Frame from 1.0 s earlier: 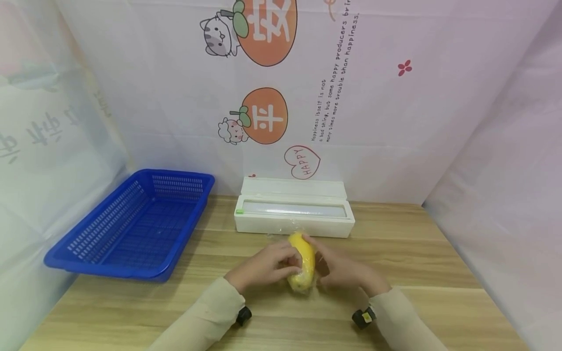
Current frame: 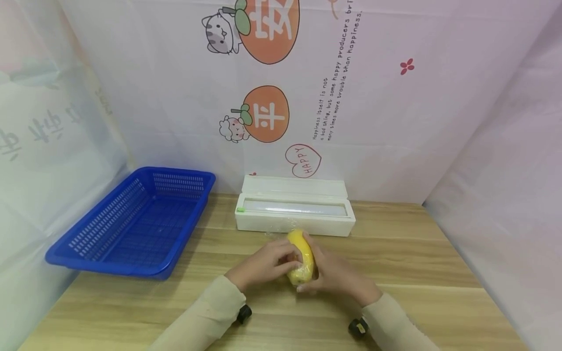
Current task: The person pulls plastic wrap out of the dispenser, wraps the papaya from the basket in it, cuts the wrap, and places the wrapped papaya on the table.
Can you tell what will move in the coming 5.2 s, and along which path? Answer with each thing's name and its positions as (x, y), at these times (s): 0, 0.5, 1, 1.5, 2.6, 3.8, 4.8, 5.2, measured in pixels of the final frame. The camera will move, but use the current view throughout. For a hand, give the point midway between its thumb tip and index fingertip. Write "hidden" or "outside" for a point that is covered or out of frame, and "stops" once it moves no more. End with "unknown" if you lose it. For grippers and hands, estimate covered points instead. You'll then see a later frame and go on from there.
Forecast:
left hand: (306, 265) (305, 264) (304, 268) (310, 279) (293, 241) (309, 239) (306, 240) (304, 242)

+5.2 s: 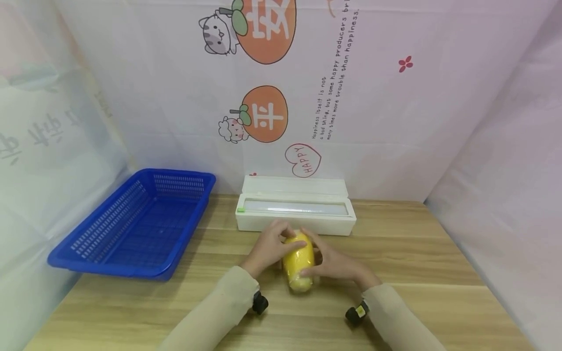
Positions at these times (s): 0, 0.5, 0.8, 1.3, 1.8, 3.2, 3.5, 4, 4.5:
left hand: (304, 242) (302, 244) (299, 259) (301, 257) (301, 256) (301, 253) (300, 250) (297, 247) (294, 240)

